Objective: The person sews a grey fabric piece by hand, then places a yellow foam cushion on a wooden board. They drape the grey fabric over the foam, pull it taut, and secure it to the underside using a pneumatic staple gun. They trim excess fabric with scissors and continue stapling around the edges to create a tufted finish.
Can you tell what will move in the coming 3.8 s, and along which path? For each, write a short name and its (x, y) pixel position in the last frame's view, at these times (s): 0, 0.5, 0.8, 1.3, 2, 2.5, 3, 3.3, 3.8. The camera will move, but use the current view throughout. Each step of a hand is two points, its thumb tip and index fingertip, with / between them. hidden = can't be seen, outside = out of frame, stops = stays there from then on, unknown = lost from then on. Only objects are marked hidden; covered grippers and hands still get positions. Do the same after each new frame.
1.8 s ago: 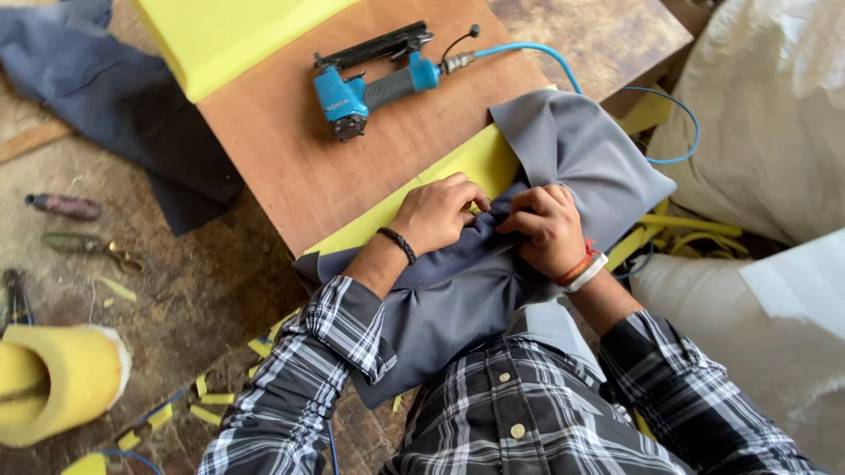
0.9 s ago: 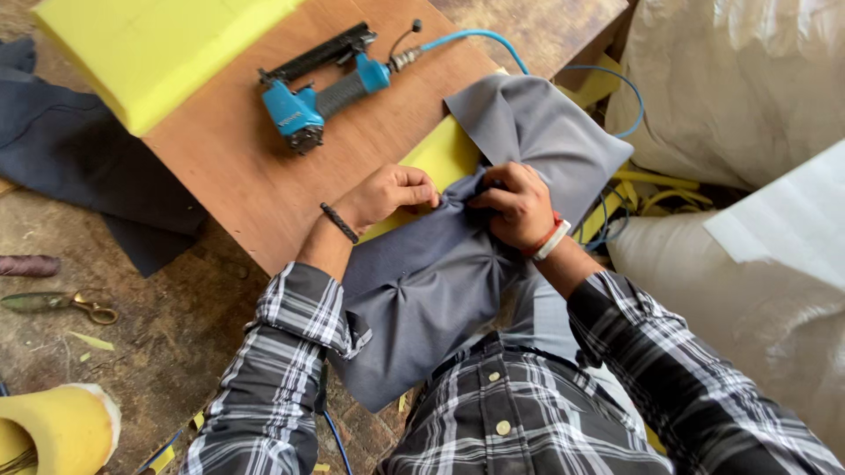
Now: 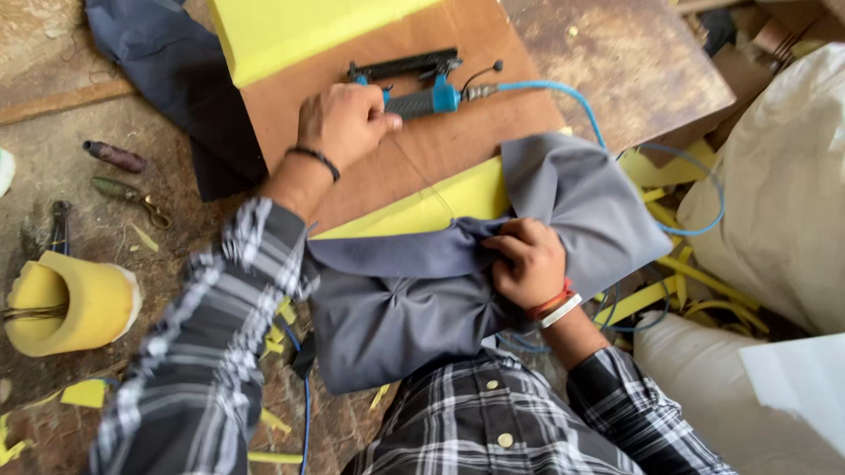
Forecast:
blue pneumatic staple gun: (409, 92) (409, 92) (409, 92) (409, 92) (409, 92) (406, 100) (511, 146) (527, 236) (533, 240)
length of dark thread: (425, 178) (428, 178) (428, 178) (408, 162) (388, 184) (394, 185) stops
left hand: (398, 126)/(374, 119) (344, 279)/(326, 244) (321, 332)/(317, 306) (449, 217)/(463, 204) (462, 220)/(471, 205) (472, 222)/(479, 218) (481, 221)/(479, 215) (483, 220)/(480, 210) (484, 210)/(479, 205)
right hand: (501, 262)/(487, 242) (473, 225)/(486, 213) (468, 235)/(483, 219) (458, 235)/(469, 228) (469, 231)/(482, 225) (433, 147)/(429, 99) (517, 180)/(532, 171) (536, 248)/(557, 271) (543, 263)/(558, 285)

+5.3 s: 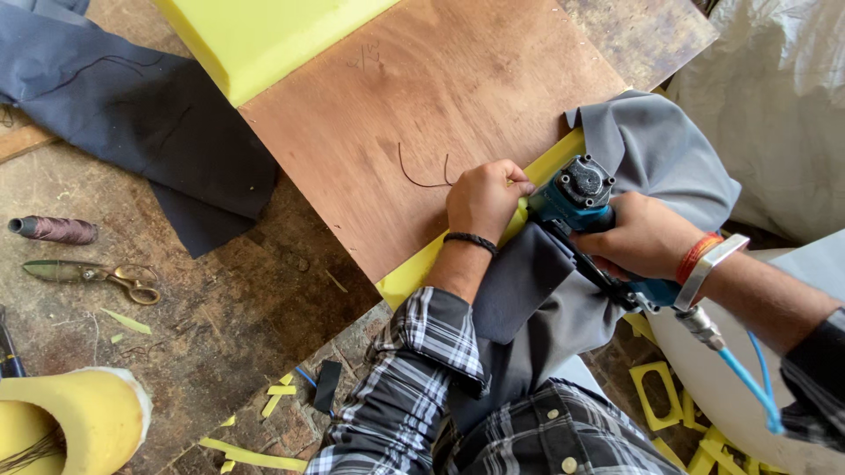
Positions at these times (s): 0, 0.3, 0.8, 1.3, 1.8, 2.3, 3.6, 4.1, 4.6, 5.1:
blue pneumatic staple gun: (601, 237) (621, 221) (676, 230) (527, 188) (360, 334) (265, 323) (165, 266) (169, 291) (181, 282) (138, 281)
length of dark thread: (426, 185) (420, 182) (415, 179) (427, 182) (445, 188) stops
left hand: (531, 182)/(522, 180) (518, 176)/(511, 176) (510, 184)/(499, 159) (437, 269)/(408, 227) (357, 327)/(282, 331) (278, 398)/(274, 385) outside outside (63, 301)/(34, 295) outside/(21, 266)
right hand: (580, 242)/(604, 260) (600, 226)/(597, 234) (675, 216)/(619, 210) (511, 174)/(449, 161) (370, 294)/(315, 288) (323, 260)/(282, 254) (255, 230)/(237, 227) (259, 257)/(247, 248) (273, 259)/(256, 250) (244, 256)/(226, 249)

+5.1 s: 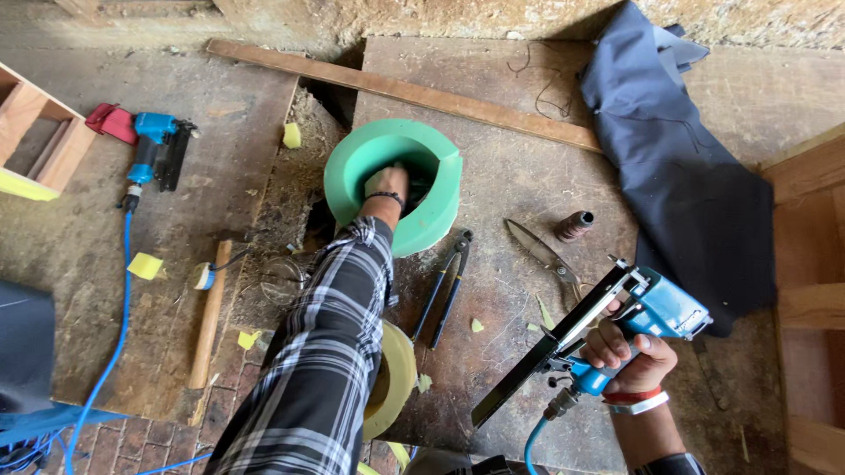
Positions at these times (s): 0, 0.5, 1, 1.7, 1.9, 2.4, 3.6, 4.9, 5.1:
blue pneumatic staple gun: (627, 323) (641, 333) (701, 416) outside outside outside outside outside outside
strip of staples: hidden (409, 155) (485, 266) outside outside hidden hidden hidden hidden
strip of staples: hidden (404, 159) (483, 239) (489, 288) stops
left hand: (401, 162)/(400, 172) (409, 187)/(396, 183) (490, 247)/(478, 247) outside outside outside outside outside outside
right hand: (643, 337)/(611, 308) (659, 347)/(627, 314) (720, 439)/(689, 396) outside outside outside outside outside outside

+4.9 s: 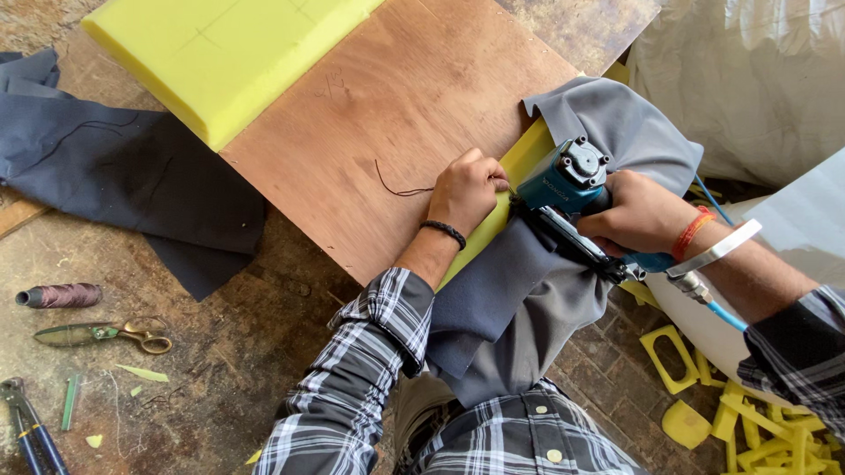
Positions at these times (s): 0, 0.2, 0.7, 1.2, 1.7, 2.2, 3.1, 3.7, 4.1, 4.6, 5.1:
grey tufted fabric piece: (554, 270) (554, 270) (554, 270) (554, 270) (554, 270) (554, 270) (494, 234) (472, 221) (496, 232) (454, 160) (452, 181)
blue pneumatic staple gun: (581, 208) (583, 207) (575, 219) (585, 205) (565, 216) (618, 41) (511, 41) stops
left hand: (506, 180)/(499, 182) (508, 182)/(503, 183) (511, 192)/(507, 194) (501, 183)/(496, 186) (501, 185)/(497, 187) (463, 190)/(460, 184) (319, 262)/(310, 258) (432, 392)/(403, 385) (453, 399)/(449, 379) (484, 256)/(457, 259) (516, 267)/(515, 263)
right hand: (582, 230)/(608, 244) (581, 229)/(604, 246) (569, 237)/(592, 240) (582, 229)/(604, 247) (564, 235)/(586, 243) (610, 69)/(619, 66) (516, 80)/(479, 49) (602, 114)/(591, 103) (643, 158)/(634, 164) (547, 133)/(528, 124) (513, 236)/(510, 234)

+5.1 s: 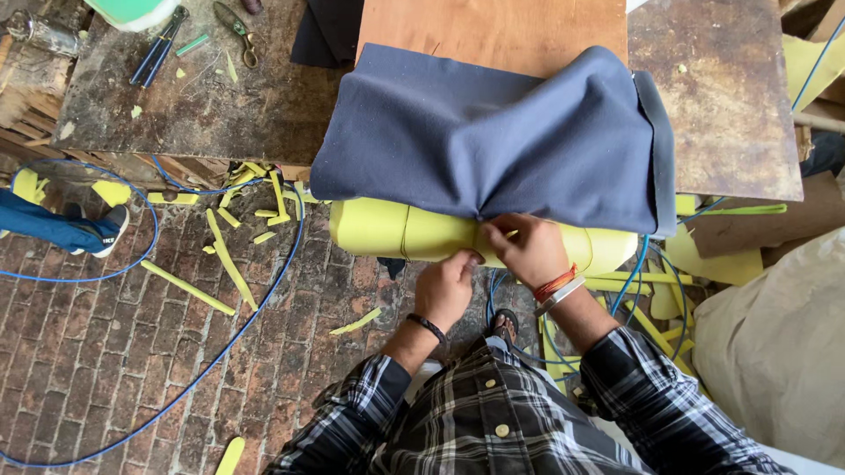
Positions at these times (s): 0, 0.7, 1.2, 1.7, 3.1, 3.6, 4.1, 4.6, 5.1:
grey tufted fabric piece: (488, 148) (510, 149) (505, 145) (470, 156) (508, 159) (517, 165) (523, 164) (524, 159) (517, 158)
blue pneumatic staple gun: (646, 114) (646, 114) (646, 114) (646, 114) (557, 289) (555, 292) (550, 282) (555, 271) (558, 257)
left hand: (473, 259)/(476, 259) (468, 260)/(465, 258) (483, 217)/(492, 214) (450, 232)/(450, 229) (503, 240)/(509, 236) (532, 239)/(535, 244) (534, 248)/(540, 247) (538, 245)/(545, 243) (538, 234)/(548, 233)
right hand: (487, 224)/(489, 224) (488, 217)/(501, 217) (483, 229)/(496, 233) (589, 289)/(587, 301) (546, 311)/(554, 328) (545, 302)/(551, 324) (543, 306)/(547, 331) (550, 298)/(547, 305) (555, 290)/(561, 305)

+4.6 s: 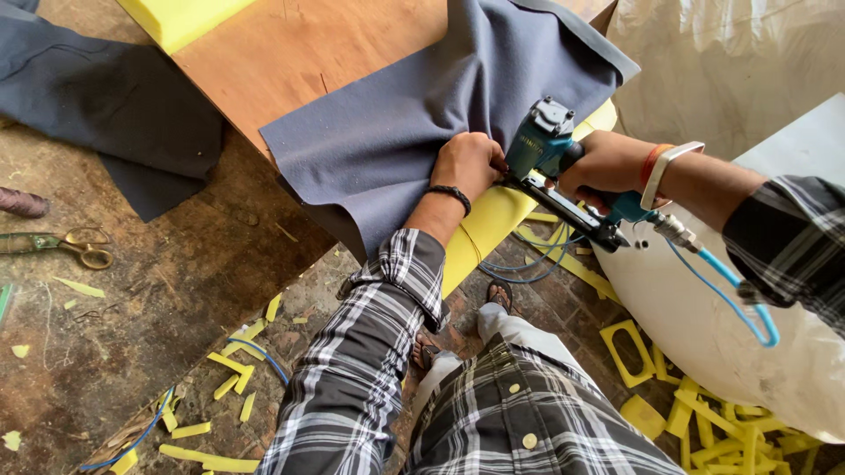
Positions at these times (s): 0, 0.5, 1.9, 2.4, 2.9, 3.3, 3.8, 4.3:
grey tufted fabric piece: (442, 116) (437, 120) (436, 135) stops
blue pneumatic staple gun: (561, 169) (552, 158) (349, 15) (381, 1) stops
large brass-handled scissors: (50, 243) (50, 243) (50, 243) (50, 243) (48, 238) (69, 249) (207, 198) (568, 187)
left hand: (501, 172)/(504, 165) (495, 163)/(500, 156) (407, 269)/(401, 260) (247, 282)/(236, 281) (155, 210)/(115, 222) (160, 248)/(158, 244) (323, 271)/(319, 268) (521, 214)/(491, 199)
right hand: (566, 193)/(569, 199) (565, 184)/(579, 189) (359, 48)/(318, 19) (323, 190)/(291, 173) (356, 202)/(320, 169) (359, 202)/(333, 184) (376, 268)/(362, 263) (548, 253)/(544, 249)

